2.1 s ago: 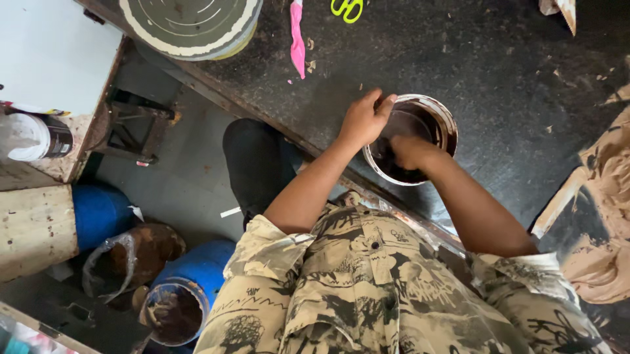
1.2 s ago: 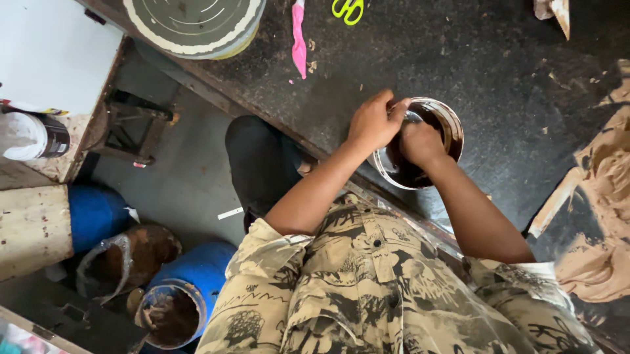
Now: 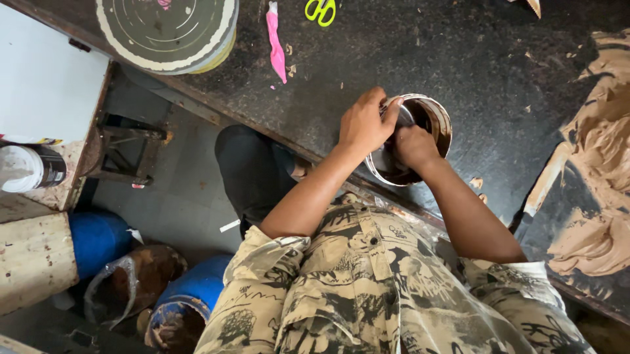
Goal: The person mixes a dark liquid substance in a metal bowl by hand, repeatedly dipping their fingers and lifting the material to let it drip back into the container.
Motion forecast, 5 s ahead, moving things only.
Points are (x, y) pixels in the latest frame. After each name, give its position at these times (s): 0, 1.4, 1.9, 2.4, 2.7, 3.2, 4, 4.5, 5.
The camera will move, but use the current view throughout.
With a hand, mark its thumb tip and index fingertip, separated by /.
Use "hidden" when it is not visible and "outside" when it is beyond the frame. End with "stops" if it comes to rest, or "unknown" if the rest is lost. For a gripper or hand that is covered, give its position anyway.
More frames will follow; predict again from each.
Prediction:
small white tub of dark liquid: (408, 140) (414, 143) (411, 141) (393, 133) stops
left hand: (399, 101)/(383, 102) (405, 108)/(391, 104) (396, 102)/(382, 102) (367, 94)/(356, 104) stops
right hand: (397, 143)/(402, 145) (398, 154)/(406, 148) (396, 156)/(391, 153) (437, 114)/(421, 99) (453, 116)/(431, 104) (460, 121)/(433, 108) (502, 68)/(422, 109) (496, 63)/(413, 100) (446, 124)/(408, 95)

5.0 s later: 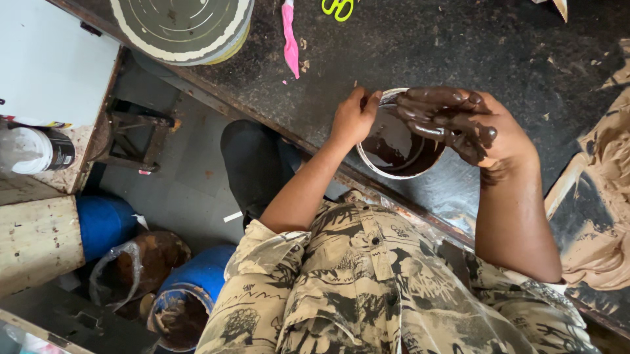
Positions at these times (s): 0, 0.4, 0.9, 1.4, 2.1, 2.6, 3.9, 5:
right hand: (459, 127)/(420, 95) (438, 122)/(421, 104) (462, 151)/(433, 131) (411, 127)/(411, 127) (395, 151)/(390, 141) (394, 159)/(388, 153) (392, 154)/(387, 138) (390, 143)/(393, 124)

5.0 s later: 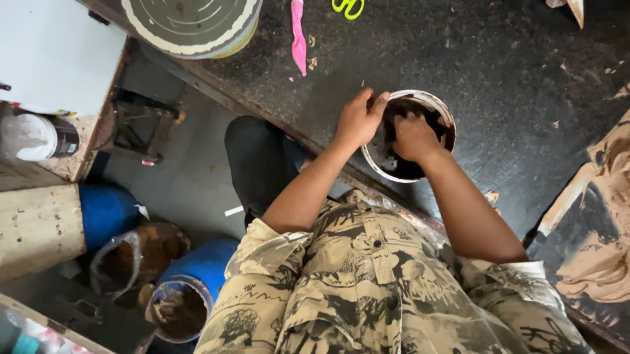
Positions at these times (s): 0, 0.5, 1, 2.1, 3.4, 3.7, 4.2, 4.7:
right hand: (396, 144)/(400, 125) (398, 142)/(396, 130) (398, 150)/(393, 135) (389, 161)/(383, 158) (396, 162)/(390, 155) (393, 147)/(390, 129) (399, 145)/(398, 134) (401, 156)/(399, 151)

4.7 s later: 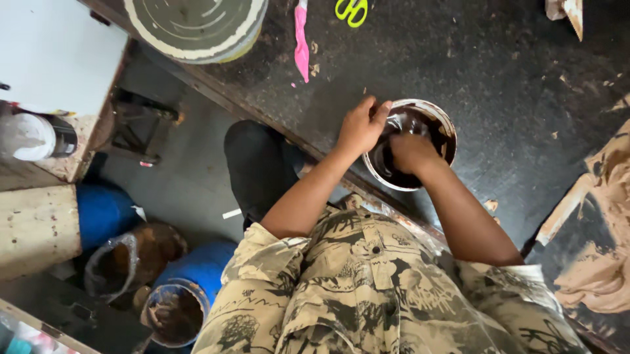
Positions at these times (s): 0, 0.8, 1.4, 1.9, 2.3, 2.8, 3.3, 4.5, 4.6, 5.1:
left hand: (388, 104)/(376, 111) (388, 104)/(375, 112) (388, 104)/(375, 106) (390, 104)/(377, 107) (393, 103)/(378, 110) (390, 102)/(378, 109) (392, 102)/(380, 109) (417, 93)/(402, 92) (418, 94)/(402, 90) (418, 102)/(401, 94)
right hand: (402, 158)/(400, 152) (404, 149)/(407, 145) (401, 152)/(400, 145) (405, 163)/(405, 162) (394, 160)/(386, 155) (394, 166)/(389, 161) (395, 133)/(392, 131) (413, 168)/(412, 168) (412, 173)/(408, 172) (405, 163)/(405, 158)

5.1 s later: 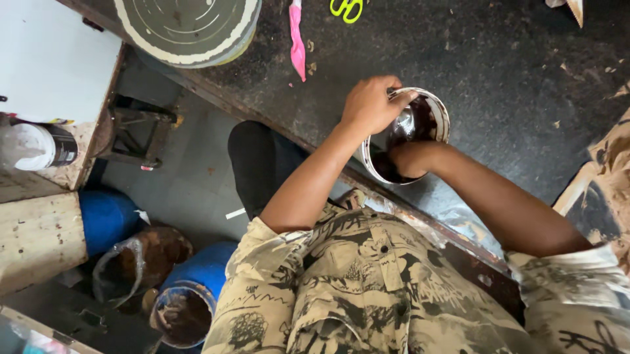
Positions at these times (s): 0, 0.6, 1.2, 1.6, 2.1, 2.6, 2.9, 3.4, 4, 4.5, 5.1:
small white tub of dark liquid: (406, 136) (402, 135) (402, 138) (400, 133) (403, 140) (401, 137) (388, 134) stops
left hand: (415, 94)/(398, 87) (406, 98)/(391, 94) (405, 97)/(389, 93) (393, 90)/(378, 86) (397, 100)/(385, 98) (393, 95)/(378, 96) (371, 94)/(364, 98) stops
right hand: (403, 157)/(403, 152) (402, 162)/(403, 162) (392, 136)/(388, 120) (377, 149)/(368, 134) (391, 145)/(394, 130) (388, 143)/(380, 131) (400, 124)/(398, 137) (379, 132)/(381, 108) (388, 133)/(389, 123) (371, 161)/(367, 157) (386, 155)/(382, 151)

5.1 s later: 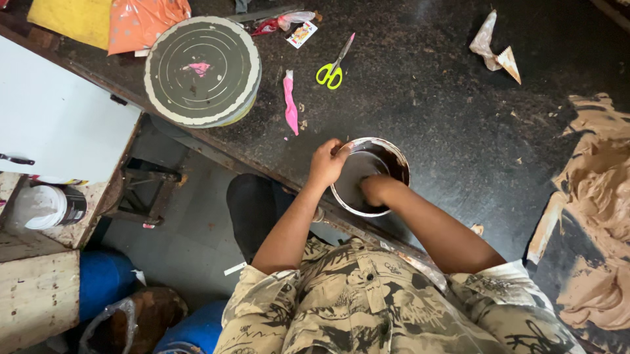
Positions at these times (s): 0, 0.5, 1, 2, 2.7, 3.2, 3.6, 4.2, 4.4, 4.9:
right hand: (372, 196)/(368, 193) (368, 199)/(366, 198) (354, 188)/(351, 180) (356, 188)/(356, 184) (364, 205)/(365, 203) (367, 196)/(365, 194) (357, 189)/(357, 182) (369, 204)/(367, 200) (366, 183)/(368, 183) (376, 198)/(374, 194)

